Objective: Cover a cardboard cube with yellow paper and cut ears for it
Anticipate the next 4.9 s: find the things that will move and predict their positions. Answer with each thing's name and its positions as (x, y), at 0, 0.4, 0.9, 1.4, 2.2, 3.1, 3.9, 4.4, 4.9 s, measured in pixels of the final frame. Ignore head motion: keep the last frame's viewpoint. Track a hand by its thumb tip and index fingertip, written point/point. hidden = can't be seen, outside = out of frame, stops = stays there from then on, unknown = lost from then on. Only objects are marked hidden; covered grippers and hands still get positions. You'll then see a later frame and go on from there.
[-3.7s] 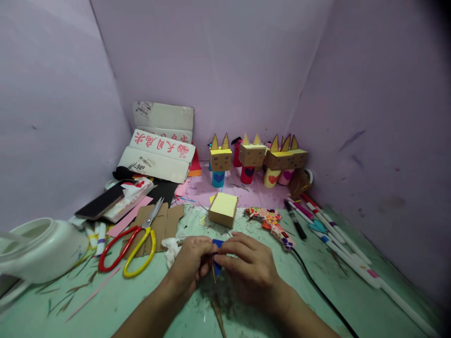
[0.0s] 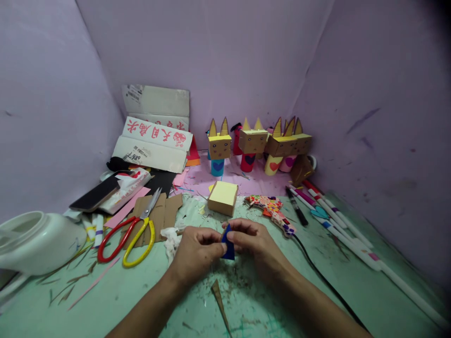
scissors with red and yellow handles: (139, 225) (139, 225) (139, 225) (139, 225) (139, 225) (139, 225) (140, 223) (206, 221) (214, 235)
blue-faced cardboard triangle: (228, 244) (231, 245) (228, 240) (227, 235) (228, 240) (229, 234) (235, 229) (243, 221) (245, 219)
left hand: (226, 247)/(230, 252) (228, 250)/(231, 256) (225, 244)/(227, 254) (224, 241)/(228, 251) (230, 247)/(226, 253) (229, 244)/(228, 251) (137, 232)/(130, 219) (213, 223)/(217, 211) (214, 242)/(221, 226)
right hand: (226, 236)/(225, 231) (229, 237)/(230, 240) (227, 232)/(228, 230) (226, 230)/(229, 230) (228, 231)/(231, 229) (227, 231)/(230, 228) (235, 220)/(237, 219) (246, 214)/(250, 215) (251, 213)/(254, 207)

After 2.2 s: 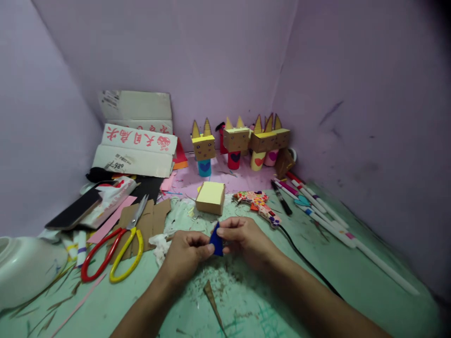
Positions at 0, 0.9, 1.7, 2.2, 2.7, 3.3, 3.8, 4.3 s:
scissors with red and yellow handles: (127, 237) (127, 237) (126, 235) (192, 225) (202, 238) (213, 243) (212, 246) (213, 250)
blue-faced cardboard triangle: (216, 240) (218, 234) (222, 229) (229, 220) (231, 218) (232, 220) (232, 220) (233, 228)
left hand: (218, 247)/(216, 254) (219, 244)/(218, 251) (123, 245)/(115, 232) (199, 226)/(203, 213) (202, 245)/(209, 228) (204, 261)/(213, 227) (195, 258)/(212, 230) (197, 259)/(211, 235)
right hand: (215, 232)/(219, 230) (214, 232)/(218, 228) (221, 220)/(224, 219) (231, 213)/(236, 213) (235, 212)/(240, 205) (230, 220)/(235, 219) (229, 224)/(235, 221) (229, 223)/(237, 224)

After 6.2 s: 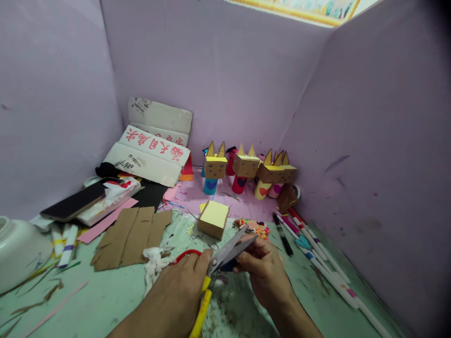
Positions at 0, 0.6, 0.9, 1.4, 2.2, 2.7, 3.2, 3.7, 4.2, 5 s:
scissors with red and yellow handles: (209, 272) (208, 274) (207, 274) (206, 272) (205, 269) (205, 270) (206, 272) (161, 243) (118, 216) (101, 241)
blue-faced cardboard triangle: (230, 263) (229, 267) (229, 268) (230, 259) (240, 249) (239, 250) (241, 252) (239, 245) (226, 258) (207, 249)
left hand: (194, 285)/(213, 254) (191, 285)/(212, 257) (191, 286)/(211, 264) unknown
right hand: (233, 252)/(236, 247) (231, 259)/(233, 254) (231, 258)/(234, 256) (233, 248)/(236, 243) (245, 242)/(248, 240) (246, 244)/(251, 241) (247, 244)/(252, 242) (245, 236)/(249, 234) (229, 248)/(233, 243) (218, 250)/(222, 254)

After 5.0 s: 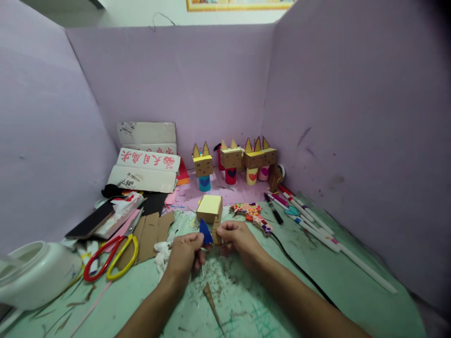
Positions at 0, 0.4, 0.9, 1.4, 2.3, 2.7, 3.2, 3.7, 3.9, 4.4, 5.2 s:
plain brown cardboard triangle: (217, 234) (213, 229) (211, 231) (211, 230) (214, 231) (213, 232) (214, 235) (213, 233) (212, 233) (211, 236) (209, 243)
left hand: (207, 233)/(207, 248) (203, 231)/(201, 243) (210, 237)/(206, 243) (212, 238)/(211, 243) (207, 235)/(206, 240) (208, 237)/(206, 244) (209, 240)/(207, 249) (207, 237)/(206, 239) (208, 239)/(207, 238) (210, 236)/(200, 249) (207, 232)/(199, 240)
right hand: (213, 230)/(218, 234) (211, 239)/(214, 229) (211, 239)/(219, 232) (209, 247)/(212, 244) (208, 241)/(214, 233) (207, 244)/(213, 235) (207, 246)/(209, 242) (208, 236)/(210, 237) (208, 239)/(208, 237) (205, 239)/(203, 238) (207, 238)/(203, 235)

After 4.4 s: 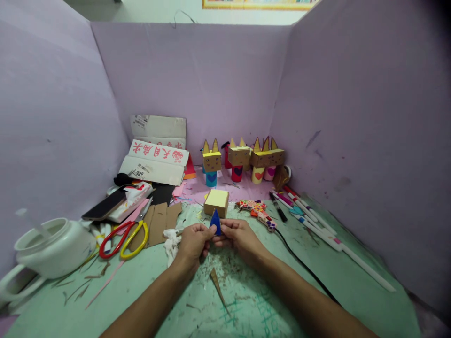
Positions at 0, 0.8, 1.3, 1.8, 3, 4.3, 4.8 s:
blue-faced cardboard triangle: (216, 223) (210, 228) (212, 226) (228, 219) hidden hidden hidden
plain brown cardboard triangle: (219, 226) (217, 231) (213, 229) (209, 227) (212, 226) (221, 233) (222, 233)
left hand: (218, 225)/(208, 237) (215, 221)/(207, 228) (218, 222)/(206, 234) (213, 224)/(209, 229) (215, 222)/(209, 233) (226, 235)/(229, 242) (226, 234)/(228, 241)
right hand: (214, 227)/(211, 226) (216, 226)/(211, 224) (210, 238)/(218, 230) (226, 223)/(228, 223) (214, 233)/(218, 230) (219, 225)/(217, 223) (220, 225)/(220, 224)

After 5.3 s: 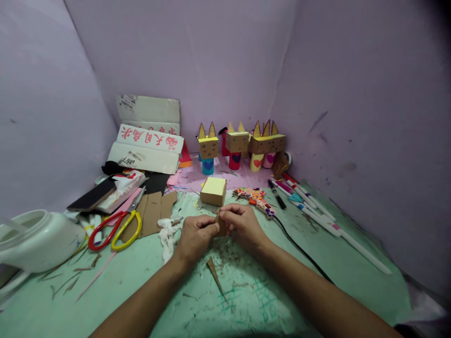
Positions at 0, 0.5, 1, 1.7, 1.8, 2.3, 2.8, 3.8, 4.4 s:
plain brown cardboard triangle: (221, 225) (216, 218) (214, 215) (219, 219) (218, 220) (214, 221) (205, 236) (214, 216) (213, 224)
left hand: (221, 227)/(227, 234) (216, 222)/(212, 225) (215, 219)/(208, 223) (218, 225)/(219, 234) (218, 225)/(217, 236) (214, 227)/(219, 221) (203, 234)/(203, 234) (215, 222)/(208, 225) (214, 230)/(211, 227)
right hand: (220, 215)/(218, 215) (221, 208)/(219, 211) (217, 217)/(221, 218) (218, 219)/(220, 219) (219, 220)/(221, 219) (222, 221)/(222, 220) (211, 247)/(207, 251) (213, 219)/(216, 215) (214, 225)/(216, 219)

